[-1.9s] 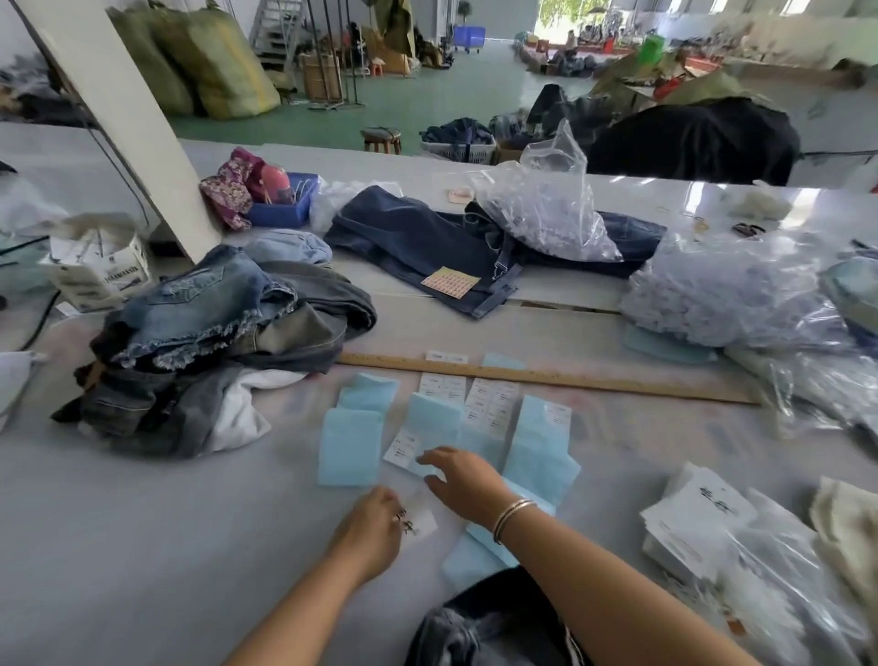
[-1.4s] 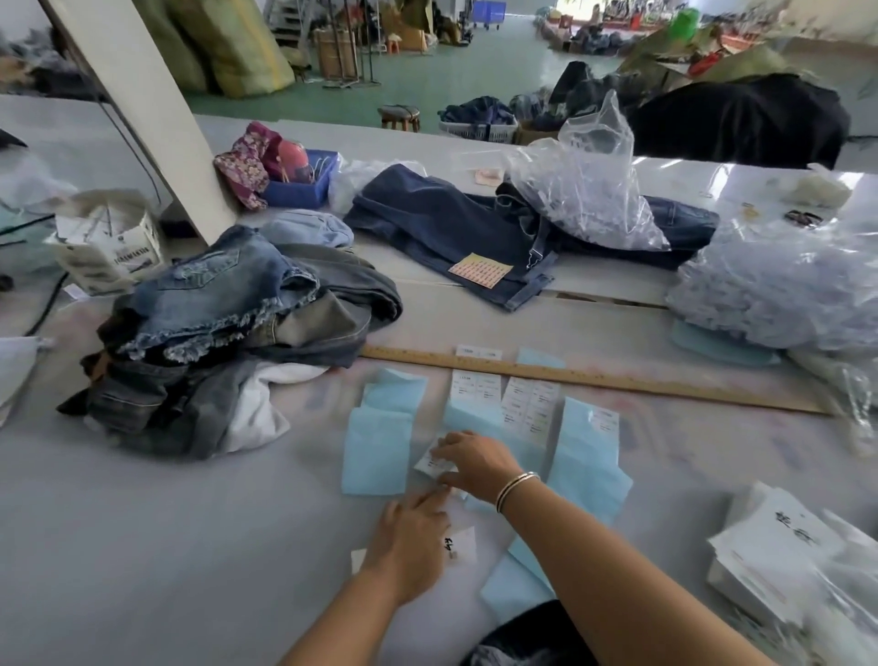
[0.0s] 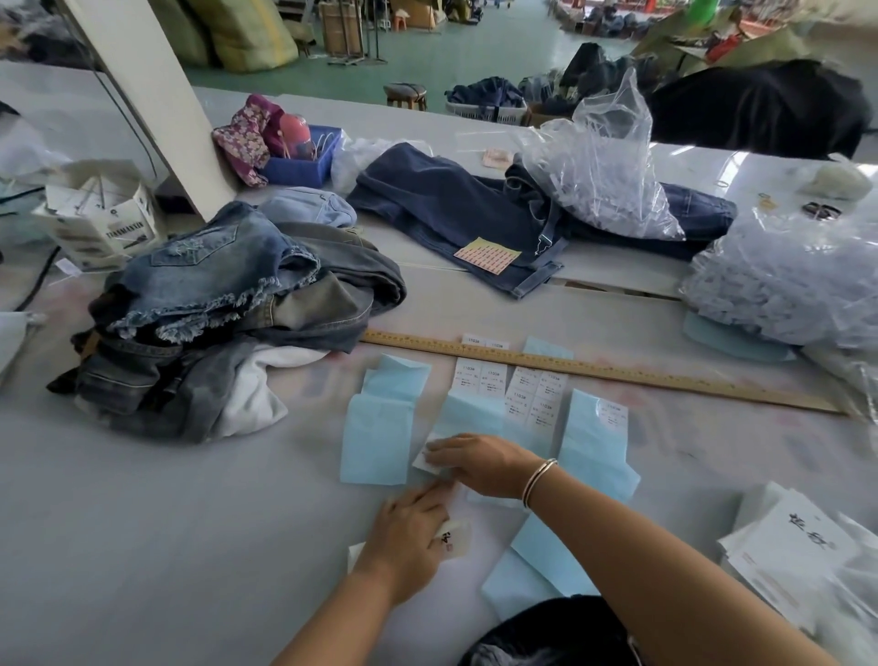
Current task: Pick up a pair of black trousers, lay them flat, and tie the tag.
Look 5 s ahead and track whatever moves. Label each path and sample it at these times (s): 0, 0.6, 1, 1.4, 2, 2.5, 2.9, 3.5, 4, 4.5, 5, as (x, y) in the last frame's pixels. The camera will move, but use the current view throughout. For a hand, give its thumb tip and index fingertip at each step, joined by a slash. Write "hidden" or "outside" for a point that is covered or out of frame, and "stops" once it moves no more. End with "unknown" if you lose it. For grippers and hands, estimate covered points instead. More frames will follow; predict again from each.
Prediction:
white paper hang tag: (409, 548) (409, 548) (409, 549) (409, 547) (407, 548) (457, 572) outside outside outside outside outside
small white sticker label: (428, 460) (433, 458) (434, 459) (437, 458) (463, 397) (497, 540) outside outside outside hidden hidden
light blue sticker backing sheet: (469, 423) (476, 416) (477, 416) (480, 416) (468, 449) (469, 440) stops
left hand: (445, 529)/(454, 510) (444, 531)/(444, 526) (448, 532)/(450, 522) (445, 532)/(452, 515) (439, 538)/(441, 539) (442, 522)/(481, 525) (527, 634)/outside outside outside outside/(858, 629) outside
right hand: (448, 465)/(424, 451) (434, 460)/(437, 456) (460, 470)/(455, 469) (440, 459)/(442, 458) (452, 399)/(462, 403) (510, 545)/(500, 545) outside outside outside outside outside

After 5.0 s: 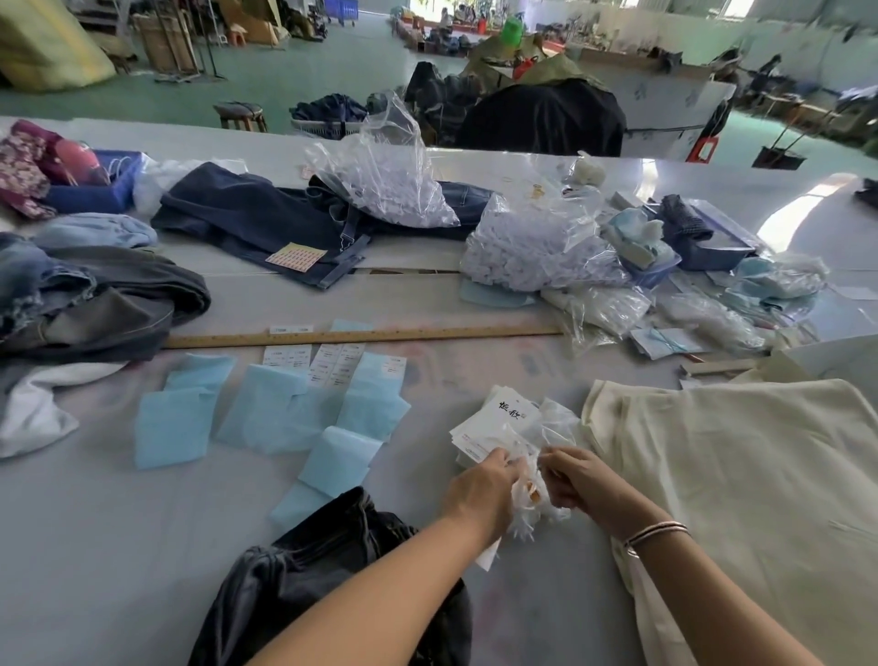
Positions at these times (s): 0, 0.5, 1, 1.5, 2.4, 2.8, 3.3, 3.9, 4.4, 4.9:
white paper hang tag: (487, 552) (435, 550) (365, 546) (319, 646) outside outside outside outside outside outside
white string tag fastener: (539, 460) (522, 426) (371, 542) (317, 566) (358, 569) (341, 571) (342, 574) outside outside (380, 662)
small white sticker label: hidden hidden (363, 559) (315, 653) hidden hidden hidden hidden hidden hidden
bundle of white string fasteners: (530, 497) (517, 519) (507, 522) stops
left hand: (504, 484)/(526, 462) (497, 471)/(501, 480) (354, 476)/(391, 503) (314, 548)/(351, 586) (328, 636)/(331, 554) (332, 640)/(333, 563) (323, 617)/(343, 580) (328, 609)/(336, 618) outside outside
right hand: (539, 458)/(555, 471) (528, 417)/(531, 439) (389, 577)/(396, 599) (305, 597)/(306, 582) (341, 582)/(329, 594) (337, 600)/(326, 618) (333, 588)/(326, 609) (365, 617)/(354, 620) (372, 601)/(357, 609) (371, 620)/(354, 627)

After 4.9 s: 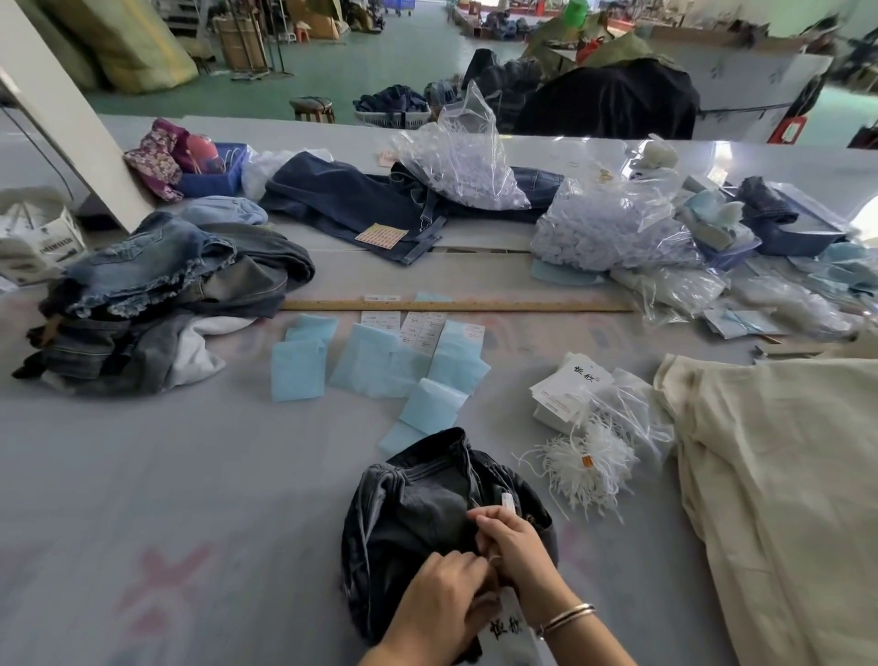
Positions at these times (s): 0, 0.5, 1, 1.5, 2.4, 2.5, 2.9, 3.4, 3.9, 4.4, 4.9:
white paper hang tag: (508, 637) (483, 611) (489, 617) (513, 607) (503, 599) (488, 597) (551, 565) (523, 552) (498, 576) (484, 586) (489, 586)
black trousers: (436, 525) (436, 525) (436, 525) (436, 525) (442, 550) (438, 550) (442, 551) (439, 533) (434, 559) (429, 576) (429, 580)
white string tag fastener: (487, 549) (466, 540) (474, 552) (500, 530) (495, 509) (487, 507) (508, 494) (466, 464) (456, 488) (455, 496) (452, 500)
small white sticker label: hidden hidden (498, 642) (519, 628) hidden hidden hidden hidden hidden (485, 591) hidden
left hand: (503, 604)/(490, 598) (478, 558)/(452, 550) (476, 566)/(452, 553) (499, 542)/(491, 536) (460, 452)/(453, 458) (445, 449)/(434, 460) (494, 486)/(498, 499) (413, 465)/(423, 431) (451, 481)/(447, 487) (442, 490)/(454, 485) (435, 490)/(436, 494)
right hand: (476, 521)/(464, 523) (468, 546)/(458, 532) (477, 553)/(480, 560) (506, 522)/(504, 528) (485, 488)/(470, 488) (489, 499)/(468, 485) (526, 505)/(501, 495) (461, 439)/(459, 451) (454, 487)/(454, 492) (453, 486)/(454, 496) (462, 512)/(437, 497)

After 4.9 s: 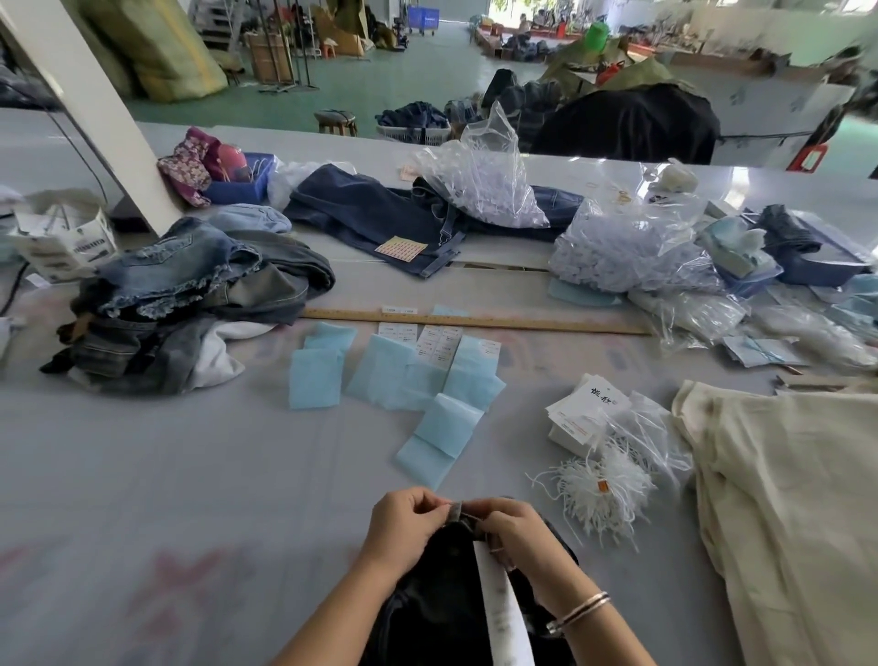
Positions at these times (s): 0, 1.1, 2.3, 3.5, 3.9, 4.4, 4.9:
white paper hang tag: (503, 611) (511, 567) (514, 571) (584, 645) (567, 548) (549, 624) (580, 648)
black trousers: (446, 601) (441, 592) (445, 591) (443, 597) (443, 535) (455, 467) (500, 483)
white string tag fastener: (468, 519) (458, 478) (453, 488) (552, 559) hidden hidden hidden
left hand: (451, 508)/(452, 512) (452, 480)/(457, 475) (456, 486)/(455, 484) (436, 479)/(438, 445) (280, 460)/(299, 438) (430, 347)/(406, 271) (408, 409)/(421, 344)
right hand: (478, 532)/(453, 515) (464, 471)/(466, 462) (450, 479)/(445, 479) (500, 432)/(504, 425) (585, 438)/(539, 416) (383, 619)/(494, 463) (559, 435)/(542, 404)

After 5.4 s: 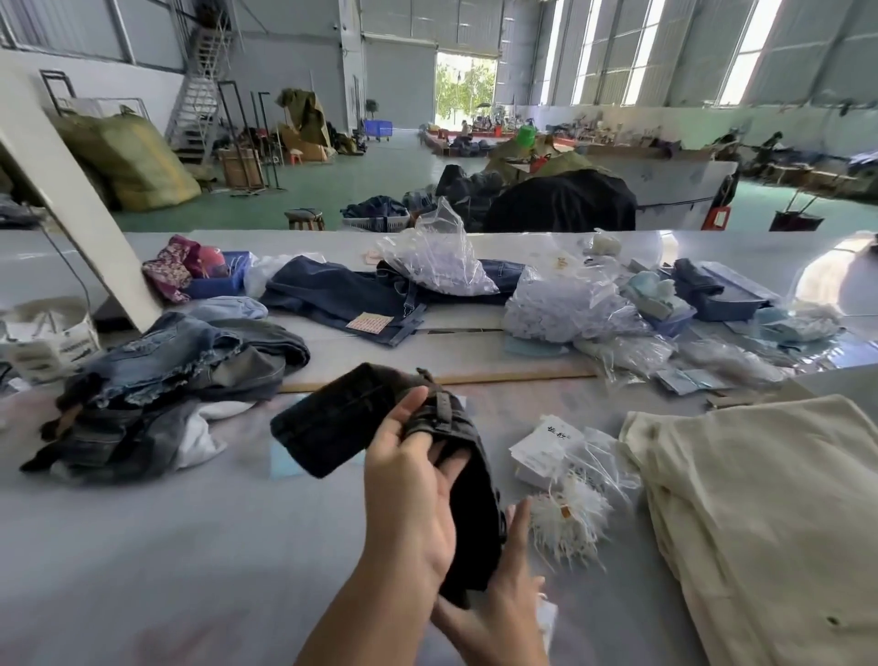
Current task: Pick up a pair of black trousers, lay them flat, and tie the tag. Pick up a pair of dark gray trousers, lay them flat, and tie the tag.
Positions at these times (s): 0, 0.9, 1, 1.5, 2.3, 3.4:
white paper hang tag: (545, 618) (657, 575) (665, 571) (710, 554) hidden hidden
black trousers: (439, 467) (638, 408) (737, 383) (847, 453) hidden hidden
left hand: (427, 430)/(429, 389) (604, 469)/(570, 432) (672, 444)/(605, 407) (653, 568)/(641, 570) unknown
right hand: (411, 601)/(532, 493) (694, 390)/(663, 371) (788, 385)/(758, 357) (736, 477)/(726, 433) unknown

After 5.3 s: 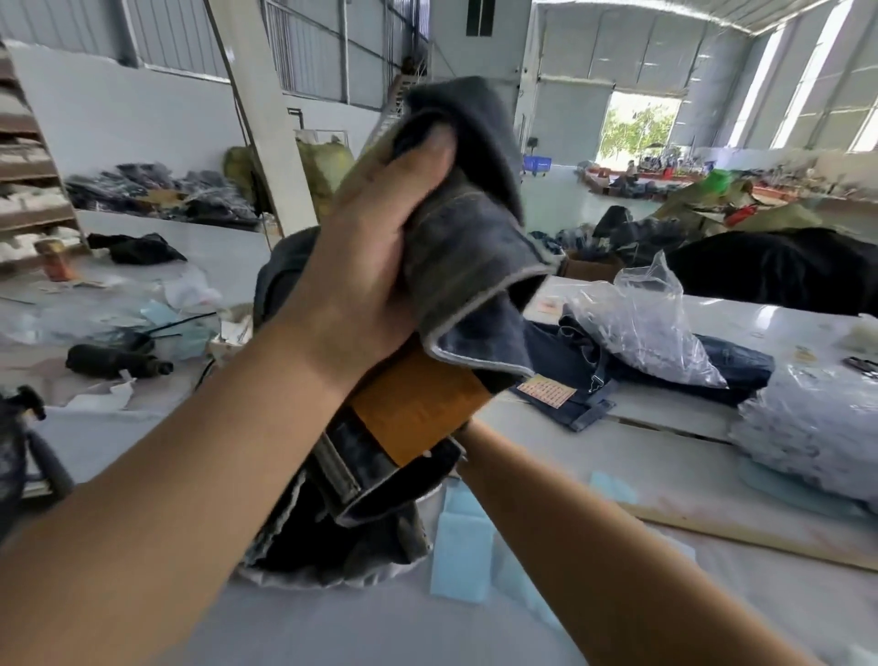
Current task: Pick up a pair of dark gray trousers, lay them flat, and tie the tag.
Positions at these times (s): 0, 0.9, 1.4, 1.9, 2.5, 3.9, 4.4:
dark gray trousers with brown patch: (418, 330) outside outside outside outside outside outside

